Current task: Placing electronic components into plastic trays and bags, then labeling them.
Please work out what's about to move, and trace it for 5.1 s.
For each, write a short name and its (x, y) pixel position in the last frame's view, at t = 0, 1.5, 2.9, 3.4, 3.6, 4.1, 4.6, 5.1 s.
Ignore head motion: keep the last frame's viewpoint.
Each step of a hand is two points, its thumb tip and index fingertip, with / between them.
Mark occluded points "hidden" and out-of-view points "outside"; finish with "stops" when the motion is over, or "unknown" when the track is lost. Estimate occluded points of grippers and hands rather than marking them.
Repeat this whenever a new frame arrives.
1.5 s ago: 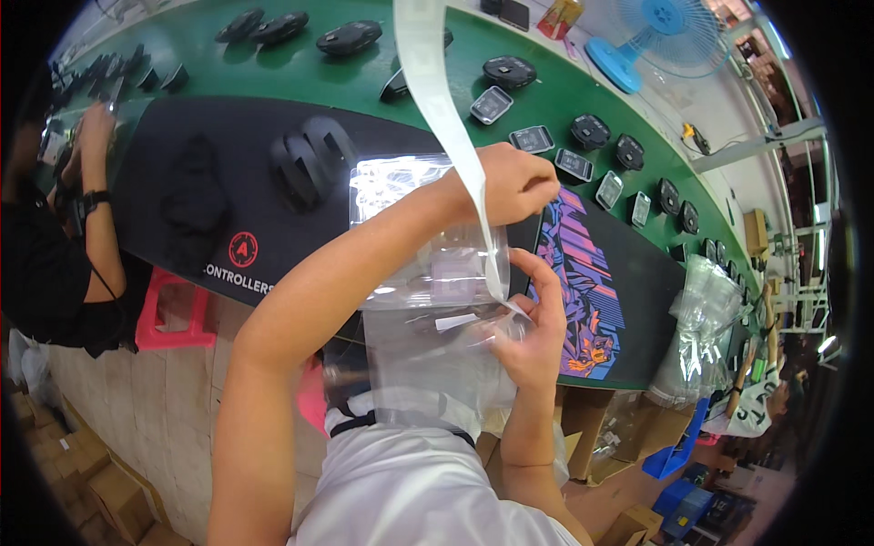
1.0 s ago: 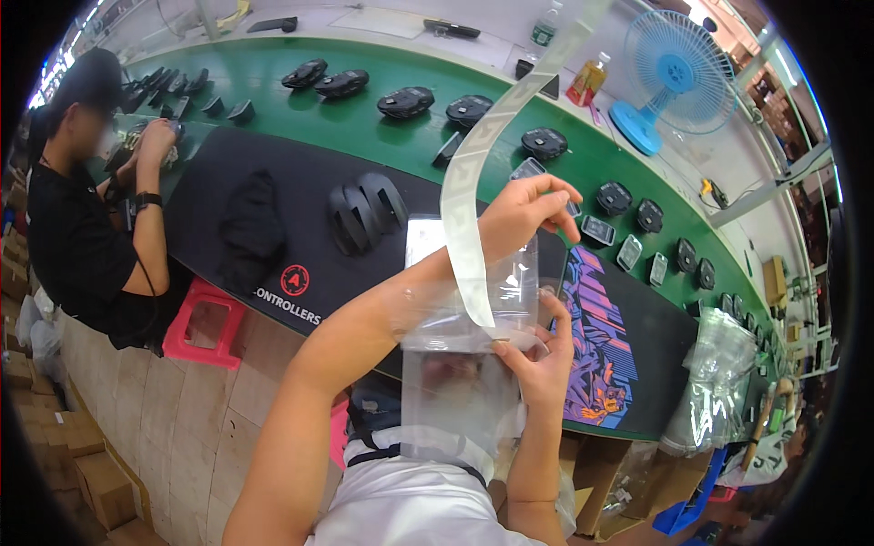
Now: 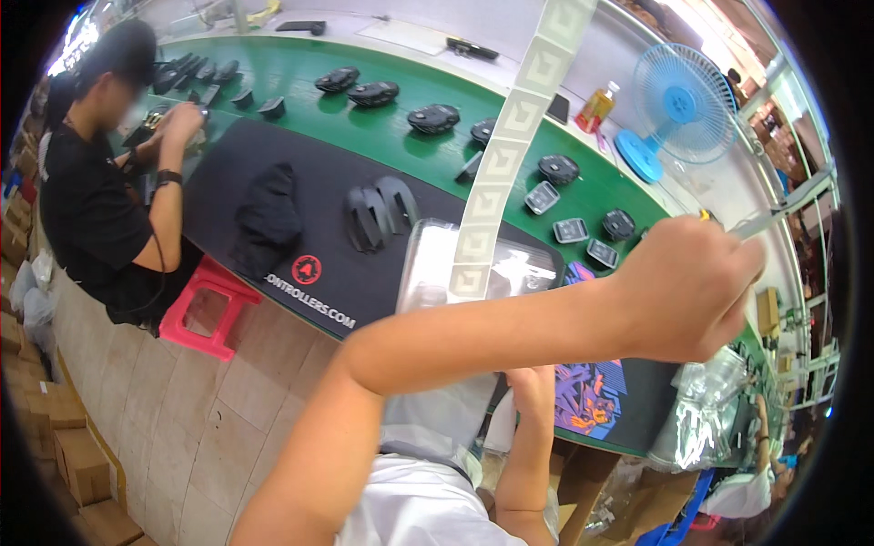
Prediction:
long strip of sticker labels: (489, 198) (442, 262) (447, 209) (555, 253) (559, 269) (549, 263) (544, 290) (555, 263)
stack of clear plastic bags: (457, 307) (462, 317) (439, 329) (427, 328) (420, 330) (425, 323) (423, 309) (423, 309)
left hand: (724, 303)/(727, 279) (443, 374)/(467, 370) (491, 276)/(503, 233) (499, 288)/(494, 271) (502, 286)/(510, 281) (530, 303)/(532, 294) (522, 313)/(560, 311) (550, 286)/(531, 291)
right hand: (502, 348)/(511, 327) (535, 376)/(541, 362) (467, 327)/(501, 293) (470, 328)/(475, 331) (456, 339)/(465, 341) (465, 346)/(476, 334) (523, 350)/(513, 344) (535, 318)/(562, 306)

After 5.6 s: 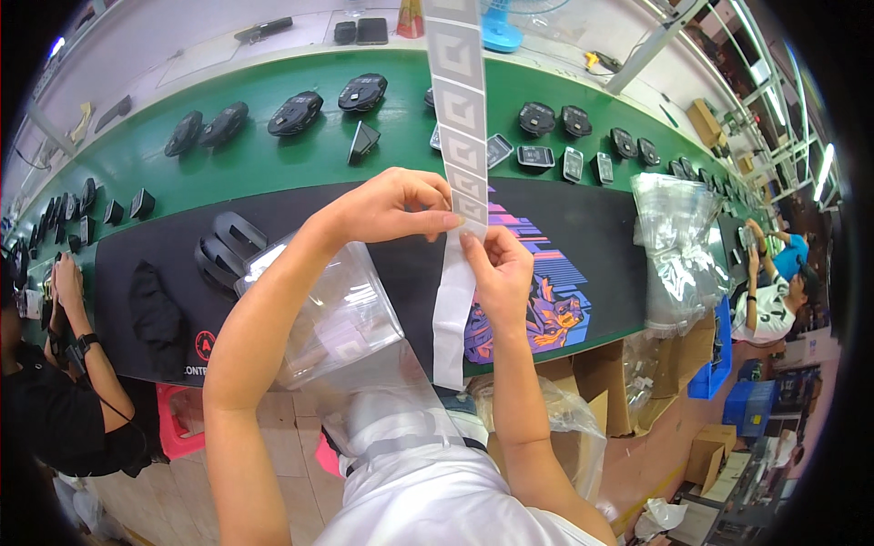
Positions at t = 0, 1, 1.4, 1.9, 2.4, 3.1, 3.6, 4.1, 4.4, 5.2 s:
long strip of sticker labels: (468, 212) (445, 205) (449, 200) (454, 187) (464, 187) (469, 185) (465, 184) (463, 177) (458, 183) (465, 160)
stack of clear plastic bags: (341, 334) (341, 334) (341, 334) (341, 334) (341, 334) (341, 334) (341, 334) (346, 342) (356, 338) (369, 335)
square label sticker: (470, 218) (446, 222) (450, 221) (517, 269) (389, 391) (392, 396) (392, 396) (391, 390) (401, 387) (406, 383)
left hand: (450, 225)/(446, 228) (438, 235)/(464, 218) (439, 225)/(465, 214) (424, 219)/(468, 173) (432, 217)/(473, 171) (436, 219)/(475, 174) (435, 219)/(472, 175) (438, 213)/(472, 165) (436, 215)/(461, 166) (446, 214)/(467, 160)
right hand: (464, 231)/(464, 235) (458, 240)/(472, 231) (468, 236)/(484, 228) (526, 286)/(544, 286) (404, 399)/(409, 390) (408, 396)/(412, 387) (403, 389)/(408, 381) (383, 391)/(418, 326) (393, 376)/(416, 342) (422, 460)/(402, 397)

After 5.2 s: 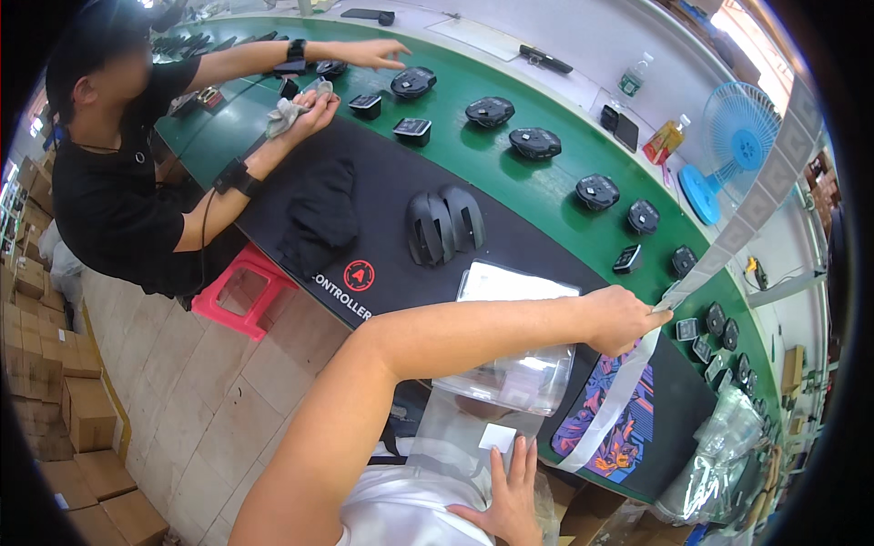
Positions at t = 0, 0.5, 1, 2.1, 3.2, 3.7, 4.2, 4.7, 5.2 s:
long strip of sticker labels: (662, 311) (661, 308) (665, 313) (645, 312) (650, 286) (657, 255) (676, 383) (653, 312) (653, 320)
stack of clear plastic bags: (498, 382) (497, 382) (498, 388) (510, 376) (489, 369) (489, 332) (481, 276) (520, 360) (502, 373)
left hand: (624, 338)/(661, 311) (624, 336)/(661, 308) (628, 340)/(665, 310) (616, 333)/(662, 308) (633, 316)/(664, 281) (660, 274)/(667, 231) (613, 449)/(699, 404) (634, 332)/(664, 322) (633, 356)/(679, 317)
right hand: (451, 503)/(492, 449) (473, 518)/(480, 491) (480, 513)/(480, 499) (492, 442)/(550, 417) (487, 408)/(564, 360) (488, 386)/(555, 343) (501, 366)/(518, 349) (553, 403)/(579, 379) (627, 371)/(644, 361)

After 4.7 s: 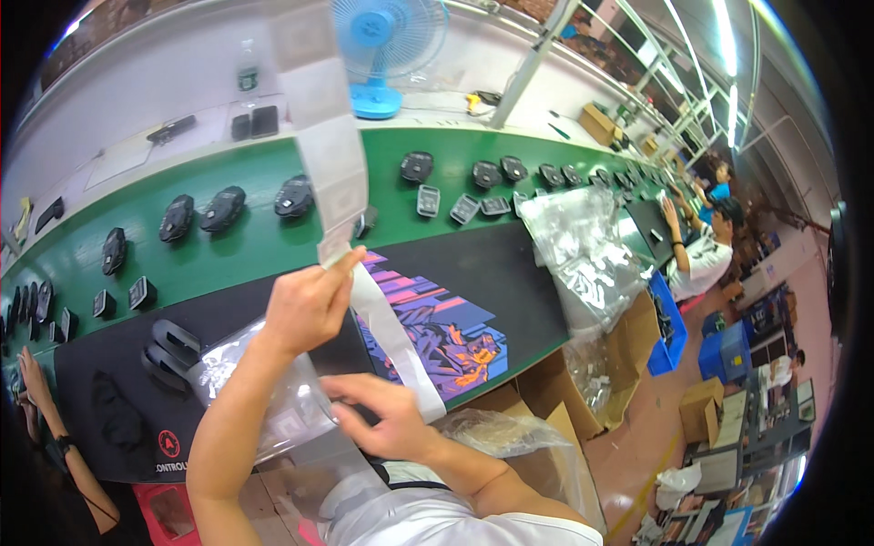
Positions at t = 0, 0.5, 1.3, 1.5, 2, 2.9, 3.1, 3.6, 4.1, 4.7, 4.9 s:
long strip of sticker labels: (344, 253) (352, 257) (359, 286) (352, 284) (350, 286) (365, 250) (365, 250) (366, 251) (364, 246) stops
stack of clear plastic bags: (280, 403) (278, 425) (278, 425) (278, 425) (278, 425) (278, 425) (278, 425) (278, 425) (293, 424) (305, 419) (305, 419)
square label sticker: hidden hidden (360, 294) (355, 294) (359, 306) (333, 463) (333, 462) (338, 469) (339, 466) (357, 463) (357, 463)
left hand: (347, 284)/(362, 248) (361, 304)/(368, 231) (362, 304)/(383, 281) (362, 304)/(380, 280) (360, 347)/(374, 267) (391, 294)/(366, 232) (392, 293)/(366, 231) (392, 295)/(367, 233) (392, 293)/(366, 233) (380, 284)/(360, 229) (381, 282)/(362, 229)
right hand: (337, 406)/(330, 372) (381, 314)/(388, 290) (387, 301)/(401, 289) (378, 297)/(391, 290) (383, 317)/(399, 310) (354, 469)/(359, 461) (352, 466)/(357, 458) (352, 462)/(357, 456) (335, 473)/(343, 407) (383, 492)/(377, 441) (398, 517)/(364, 477)

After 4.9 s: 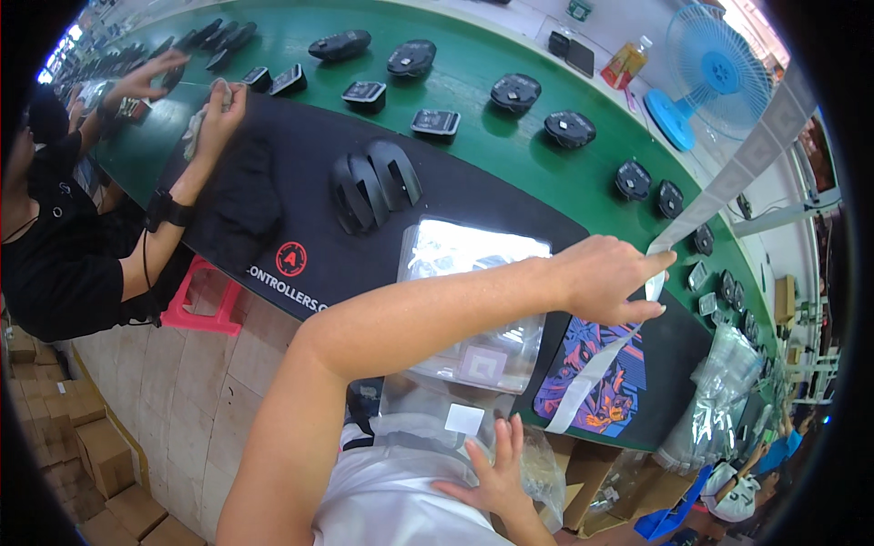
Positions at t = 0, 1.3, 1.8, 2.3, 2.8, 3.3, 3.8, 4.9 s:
long strip of sticker labels: (658, 266) (662, 255) (658, 224) (632, 230) (568, 138) (566, 143) (589, 164) (602, 178)
stack of clear plastic bags: (464, 348) (478, 363) (481, 344) (461, 319) (450, 286) (465, 292) (478, 311) (483, 354)
left hand: (649, 312)/(661, 253) (645, 304)/(666, 245) (660, 277)/(667, 222) (628, 239)/(652, 204) (578, 128)/(583, 103) (578, 133)/(581, 105) (601, 155)/(605, 126) (605, 172)/(616, 140)
right hand: (436, 481)/(464, 438) (459, 432)/(537, 375) (489, 387)/(558, 323) (454, 362)/(528, 299) (421, 352)/(507, 284) (423, 355)/(510, 289) (438, 366)/(524, 298) (616, 467)/(625, 457)

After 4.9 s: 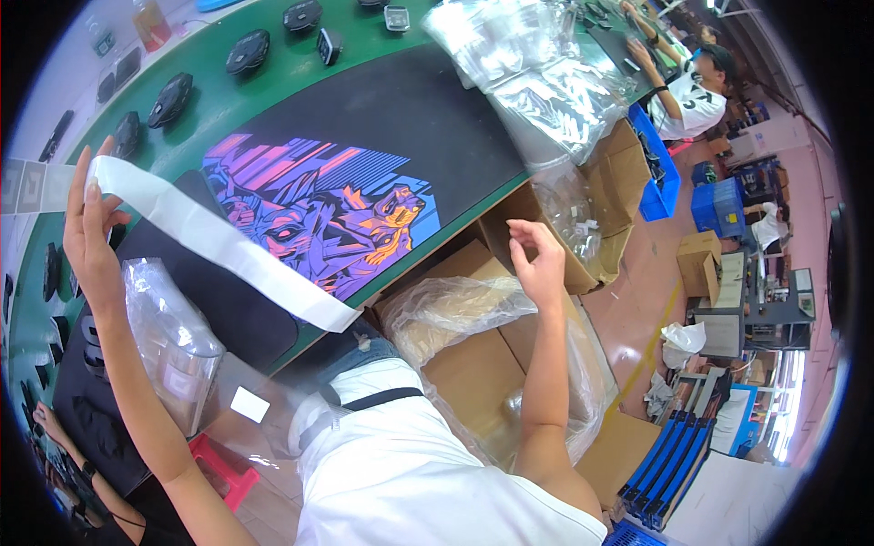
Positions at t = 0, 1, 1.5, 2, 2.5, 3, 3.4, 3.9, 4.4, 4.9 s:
long strip of sticker labels: (109, 175) (181, 200) (175, 221) (149, 169) (113, 159) (105, 168) (27, 256) (160, 157) (140, 148) (143, 169)
stack of clear plastic bags: (178, 355) (178, 355) (178, 355) (163, 400) (144, 399) (163, 394) (179, 376) (146, 396) (115, 397) (115, 397)
square label sticker: (250, 404) (250, 404) (250, 404) (231, 414) (212, 423) hidden hidden hidden hidden hidden
left hand: (90, 187)/(91, 147) (109, 155)/(102, 137) (96, 164)/(87, 136) (114, 164)/(100, 138) (123, 166)/(109, 141) (113, 178)/(97, 151) (25, 293)/(31, 205) (140, 144)/(114, 93) (151, 163)/(144, 112) (165, 203)/(135, 115)
right hand: (521, 239)/(514, 223) (376, 417)/(301, 396) (382, 425)/(311, 405) (358, 457)/(334, 434) (287, 426)/(271, 429) (233, 378)/(187, 322) (226, 340)/(206, 278) (201, 357)/(184, 300) (217, 351)/(186, 299) (219, 204)/(206, 160)

